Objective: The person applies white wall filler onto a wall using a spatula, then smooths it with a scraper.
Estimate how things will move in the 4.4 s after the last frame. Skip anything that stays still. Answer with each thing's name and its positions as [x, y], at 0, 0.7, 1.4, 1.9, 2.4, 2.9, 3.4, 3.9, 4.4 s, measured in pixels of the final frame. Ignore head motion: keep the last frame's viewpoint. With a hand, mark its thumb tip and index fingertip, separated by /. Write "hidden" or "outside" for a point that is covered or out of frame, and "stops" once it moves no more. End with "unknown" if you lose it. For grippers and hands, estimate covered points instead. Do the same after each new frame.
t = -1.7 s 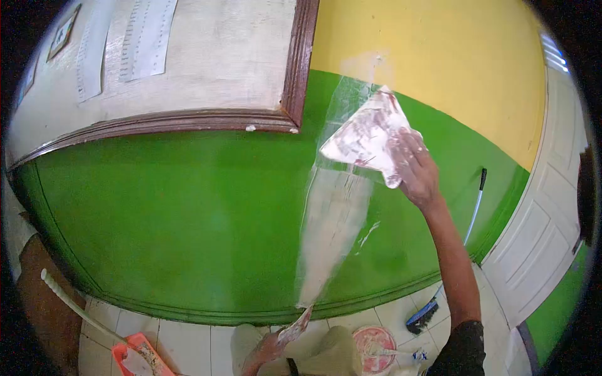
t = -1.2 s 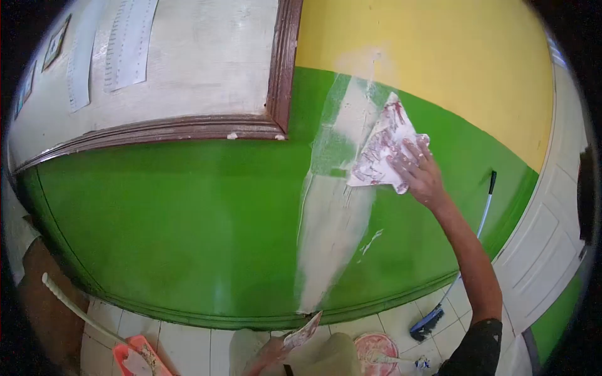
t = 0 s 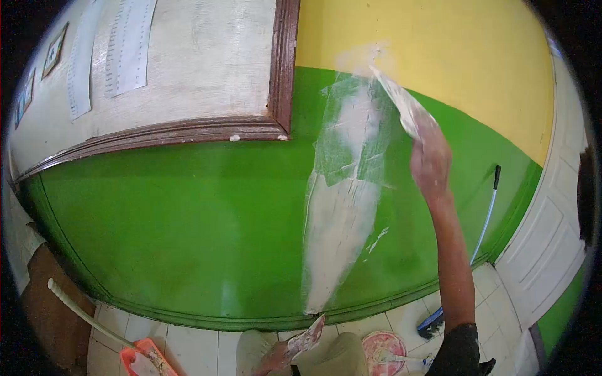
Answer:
wide filler-coated plastic scraper: [406, 105] [377, 196] [352, 219] [326, 316] [325, 305] [335, 273] [344, 207] [336, 115] [395, 133]
red plastic spatula with filler patches: [307, 337] [309, 340] [298, 335] [260, 322] [260, 326] [269, 329] [278, 334] [267, 330] [267, 329]
left hand: [297, 351]/[298, 346] [303, 350]/[303, 340] [292, 346]/[292, 339] [254, 333]/[256, 327] [255, 336]/[256, 329] [265, 339]/[267, 331] [272, 344]/[277, 338] [259, 340]/[264, 335] [258, 336]/[262, 327]
right hand: [420, 144]/[412, 114] [385, 221]/[379, 201] [358, 244]/[356, 232] [327, 312]/[328, 311] [336, 302]/[334, 302] [347, 266]/[345, 267] [369, 194]/[363, 193] [349, 110]/[373, 81] [434, 141]/[424, 130]

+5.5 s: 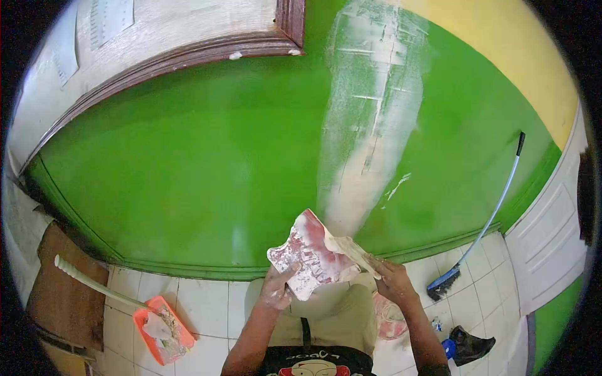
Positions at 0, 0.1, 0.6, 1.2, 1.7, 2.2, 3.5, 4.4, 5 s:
wide filler-coated plastic scraper: [357, 255] [360, 253] [371, 266] [407, 221] [408, 69] [432, 79] [409, 60] [388, 169] [368, 168]
red plastic spatula with filler patches: [309, 256] [310, 255] [331, 279] [325, 281] [315, 285] [323, 286] [317, 296] [311, 298] [303, 292]
left hand: [298, 265]/[300, 248] [298, 264]/[300, 248] [322, 291]/[324, 279] [308, 302]/[315, 287] [303, 304]/[302, 288] [310, 304]/[306, 288] [308, 314]/[305, 298] [306, 311]/[305, 301] [300, 306]/[299, 297]
right hand: [375, 273]/[368, 259] [380, 270]/[375, 260] [390, 270]/[387, 269] [427, 233]/[424, 227] [437, 88]/[428, 67] [453, 96]/[440, 80] [422, 85]/[410, 61] [376, 205]/[381, 175] [354, 201]/[359, 173]

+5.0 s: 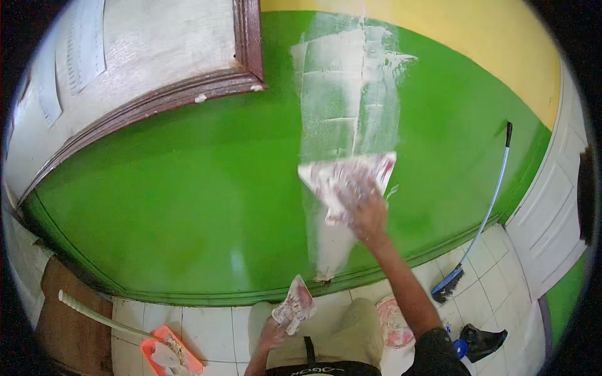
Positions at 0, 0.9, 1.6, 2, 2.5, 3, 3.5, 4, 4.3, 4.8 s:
wide filler-coated plastic scraper: [346, 181] [359, 270] [349, 290] [335, 292] [328, 279] [338, 250] [348, 179] [339, 282] [333, 283] [334, 273]
red plastic spatula with filler patches: [295, 305] [306, 295] [301, 286] [266, 292] [261, 306] [267, 317] [277, 323] [268, 318] stops
left hand: [292, 318]/[292, 309] [295, 304]/[297, 295] [289, 299]/[291, 285] [255, 304]/[256, 288] [249, 316]/[250, 302] [256, 327]/[256, 312] [266, 335]/[267, 319] [259, 329]/[259, 315] stops
right hand: [334, 216]/[336, 188] [366, 290]/[368, 280] [356, 292]/[356, 290] [336, 286]/[333, 287] [326, 265]/[322, 265] [340, 231]/[336, 230] [354, 185]/[354, 184] [349, 280]/[340, 276] [336, 286]/[332, 284] [337, 270]/[337, 268]

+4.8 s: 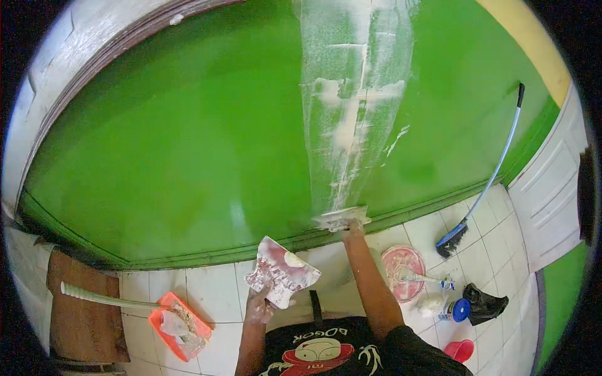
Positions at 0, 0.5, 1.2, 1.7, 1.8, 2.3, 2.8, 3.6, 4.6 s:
wide filler-coated plastic scraper: [343, 218] [358, 131] outside outside [490, 58] [372, 270] [346, 294] [403, 252] [364, 264]
red plastic spatula with filler patches: [280, 272] [278, 275] [278, 277] [280, 276] [282, 277] [286, 287] [293, 280] [300, 274] [324, 297]
left hand: [270, 283]/[269, 268] [268, 288]/[268, 271] [268, 289]/[268, 272] [265, 289]/[269, 272] [266, 291]/[273, 275] [270, 301]/[273, 278] [283, 293]/[284, 275] [296, 290]/[297, 277] [309, 306]/[323, 292]
right hand: [346, 215]/[346, 213] [353, 132]/[356, 125] outside outside [509, 123]/[490, 80] [359, 296]/[380, 274] [345, 297]/[345, 288] [403, 275]/[402, 267] [382, 272]/[381, 273]

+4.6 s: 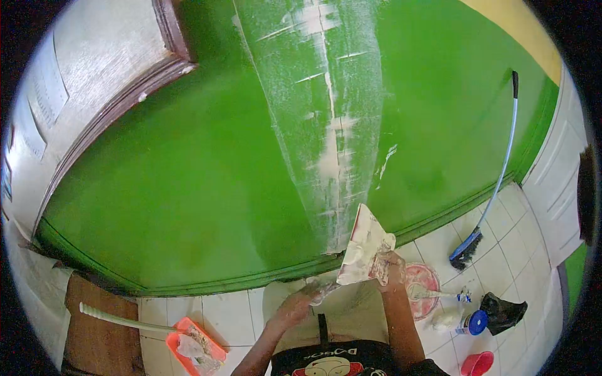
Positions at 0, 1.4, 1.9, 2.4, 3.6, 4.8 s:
wide filler-coated plastic scraper: [364, 247] [338, 260] [332, 263] [328, 259] [320, 183] [325, 251]
red plastic spatula with filler patches: [323, 291] [268, 271] [259, 277] [251, 278] [256, 300] [257, 296]
left hand: [306, 303]/[321, 286] [259, 280]/[256, 275] [251, 285]/[249, 282] [244, 285]/[244, 281] [249, 308]/[249, 303] [249, 304]/[248, 300]
right hand: [385, 253]/[384, 255] [349, 269]/[344, 268] [339, 270]/[338, 267] [325, 269]/[330, 262] [334, 174]/[333, 173] [326, 250]/[325, 249]

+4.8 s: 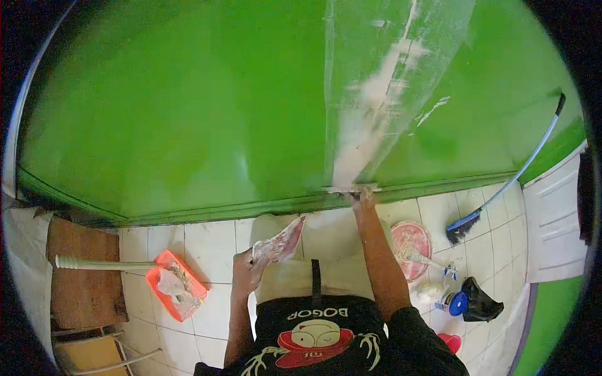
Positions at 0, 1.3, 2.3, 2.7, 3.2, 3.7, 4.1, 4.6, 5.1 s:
wide filler-coated plastic scraper: [354, 190] outside outside outside hidden [346, 19] [348, 105] [364, 166] [330, 196]
red plastic spatula with filler patches: [280, 243] [284, 253] [280, 248] [292, 234] [290, 225] [286, 225] [285, 220] [290, 186] [276, 181]
left hand: [271, 254]/[269, 248] [272, 263]/[272, 253] [271, 258]/[269, 255] [280, 241]/[278, 232] [280, 233]/[278, 223] [277, 232]/[276, 222] [274, 230]/[273, 217] [274, 190]/[278, 179] [264, 186]/[266, 177]

